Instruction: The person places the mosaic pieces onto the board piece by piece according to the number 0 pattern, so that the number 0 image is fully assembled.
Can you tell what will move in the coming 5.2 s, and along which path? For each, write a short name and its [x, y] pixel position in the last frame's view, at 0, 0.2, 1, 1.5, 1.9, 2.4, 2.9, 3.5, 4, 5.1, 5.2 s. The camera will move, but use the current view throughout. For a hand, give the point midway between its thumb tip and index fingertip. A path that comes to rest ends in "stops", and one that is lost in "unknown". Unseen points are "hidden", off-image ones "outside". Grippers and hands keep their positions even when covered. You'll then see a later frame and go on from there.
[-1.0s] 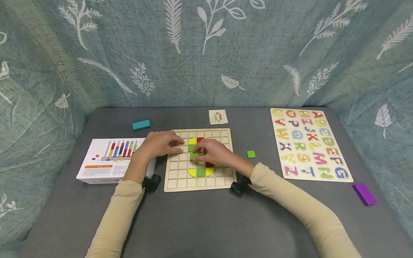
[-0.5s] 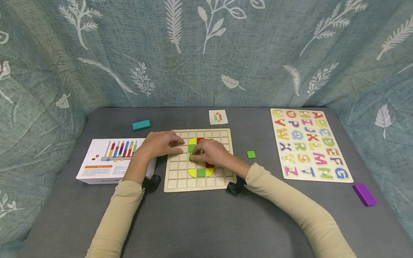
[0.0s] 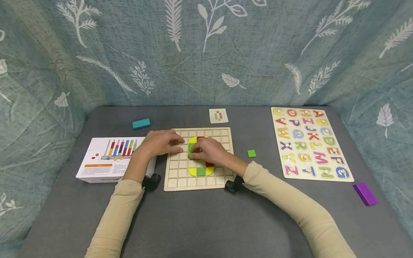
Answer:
right hand: [182, 155] [183, 155] [213, 151] [240, 149] [241, 149] [241, 150] [241, 150] [241, 150] [241, 152] stops

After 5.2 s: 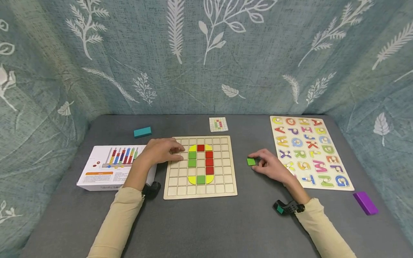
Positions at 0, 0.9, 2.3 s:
green square mosaic tile: [251, 161] [251, 162] [201, 170]
right hand: [241, 161] [240, 161] [193, 169]

